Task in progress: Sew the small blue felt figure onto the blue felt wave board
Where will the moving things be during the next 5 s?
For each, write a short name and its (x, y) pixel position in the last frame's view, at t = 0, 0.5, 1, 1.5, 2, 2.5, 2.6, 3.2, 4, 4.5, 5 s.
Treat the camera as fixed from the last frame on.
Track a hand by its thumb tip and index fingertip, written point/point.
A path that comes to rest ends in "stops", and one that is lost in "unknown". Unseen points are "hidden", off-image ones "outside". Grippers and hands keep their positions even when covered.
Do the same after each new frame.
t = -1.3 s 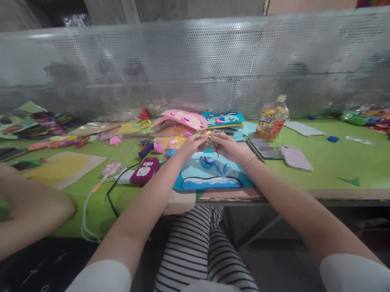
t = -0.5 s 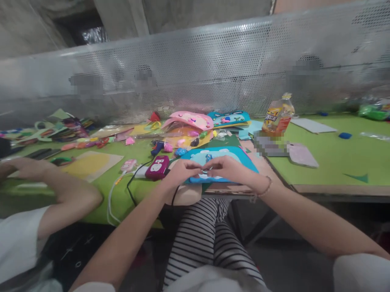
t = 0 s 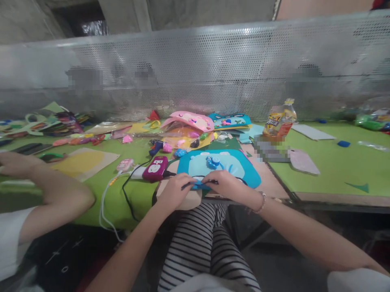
left hand: (193, 185)/(199, 184) (194, 189)/(199, 181) (194, 190)/(195, 188) (194, 194)/(198, 187) (192, 195)/(193, 182) (195, 188)/(196, 183) (196, 187)/(196, 183) (196, 185)/(197, 185) (191, 182)/(193, 182) (190, 186)/(191, 187) (189, 195)/(193, 186)

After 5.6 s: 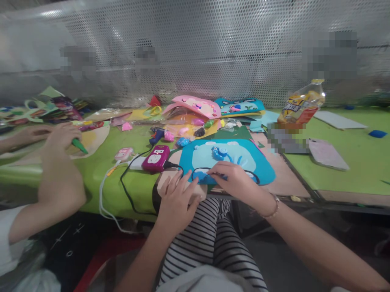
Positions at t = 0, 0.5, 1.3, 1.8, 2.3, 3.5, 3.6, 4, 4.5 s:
small thin pale blue craft piece: (207, 173) (205, 174) (205, 175) (206, 175) (202, 174) (200, 176) (200, 176) (201, 178) (207, 179)
right hand: (212, 175)/(206, 176) (211, 176)/(204, 179) (211, 177)/(204, 179) (211, 177)/(204, 179) (208, 175)/(201, 178) (205, 177)/(198, 179) (204, 177)/(198, 180) (206, 180)/(199, 181) (214, 182)/(205, 182)

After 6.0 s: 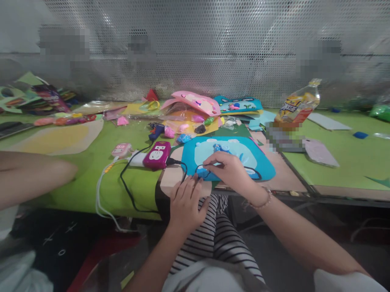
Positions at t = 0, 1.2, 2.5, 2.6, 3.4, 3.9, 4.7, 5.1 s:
small thin pale blue craft piece: (203, 166) (204, 168) (217, 173) (219, 173) (220, 173) (227, 146) (219, 147) (218, 147)
left hand: (207, 196)/(202, 181) (208, 194)/(204, 178) (218, 196)/(216, 178) (219, 196)/(216, 178) (221, 197)/(219, 180) (223, 197)/(220, 176) (229, 199)/(221, 176) (234, 194)/(224, 174)
right hand: (206, 166)/(204, 166) (207, 167)/(204, 168) (224, 175)/(217, 176) (225, 176)/(218, 177) (227, 176)/(218, 173) (233, 146)/(224, 147) (221, 145)/(217, 148) (221, 146)/(216, 149)

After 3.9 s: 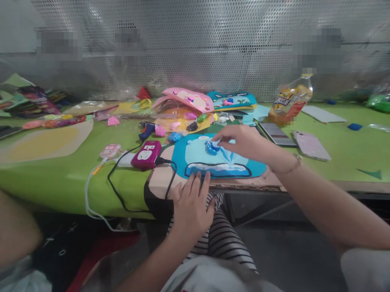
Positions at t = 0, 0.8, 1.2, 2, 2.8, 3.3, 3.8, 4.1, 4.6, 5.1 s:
small thin pale blue craft piece: (215, 144) (209, 144) (209, 145) (208, 145) (208, 145) (208, 145) (208, 144) (208, 145) (212, 134) (214, 133)
left hand: (213, 195)/(209, 174) (218, 197)/(210, 174) (223, 192)/(213, 172) (223, 195)/(215, 174) (221, 193)/(214, 174) (219, 196)/(212, 173) (204, 195)/(194, 173) (204, 193)/(195, 173) (216, 192)/(206, 169) (220, 188)/(212, 167)
right hand: (221, 144)/(212, 145) (211, 142)/(207, 145) (211, 143)/(207, 146) (210, 143)/(206, 146) (210, 143)/(206, 146) (210, 143)/(207, 146) (210, 143)/(206, 147) (210, 143)/(206, 146) (212, 135)/(209, 135) (214, 134)/(211, 135)

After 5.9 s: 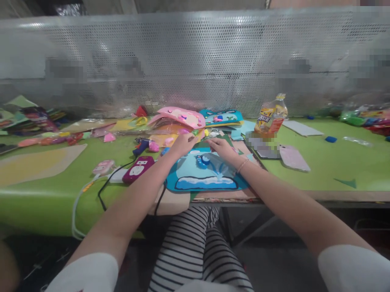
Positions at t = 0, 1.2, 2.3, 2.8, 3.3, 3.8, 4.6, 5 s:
left hand: (197, 138)/(195, 144) (191, 142)/(188, 147) (192, 145)/(188, 150) (192, 146)/(189, 150) stops
right hand: (207, 141)/(204, 145) (213, 142)/(213, 139) (210, 144)/(216, 146) (209, 145)/(216, 148) (209, 144)/(214, 146) (211, 144)/(210, 142) (211, 143)/(210, 144) (211, 142)/(212, 144)

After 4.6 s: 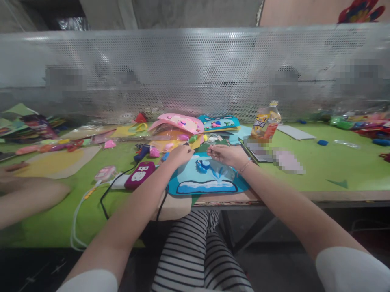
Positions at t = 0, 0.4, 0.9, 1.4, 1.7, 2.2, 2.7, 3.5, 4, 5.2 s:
left hand: (194, 151)/(190, 156) (195, 152)/(190, 157) (197, 152)/(190, 156) (197, 152)/(190, 155) (196, 152)/(190, 153) (195, 153)/(192, 151) (207, 153)/(207, 149) (202, 149)/(201, 151) (206, 154)/(203, 150) (206, 151)/(206, 155)
right hand: (210, 147)/(210, 149) (211, 147)/(212, 149) (213, 150)/(212, 147) (213, 145)/(214, 143) (214, 144)/(214, 142) (215, 146)/(213, 143) (205, 155)/(205, 156) (206, 153)/(204, 151) (205, 149)/(208, 153) (204, 153)/(207, 156)

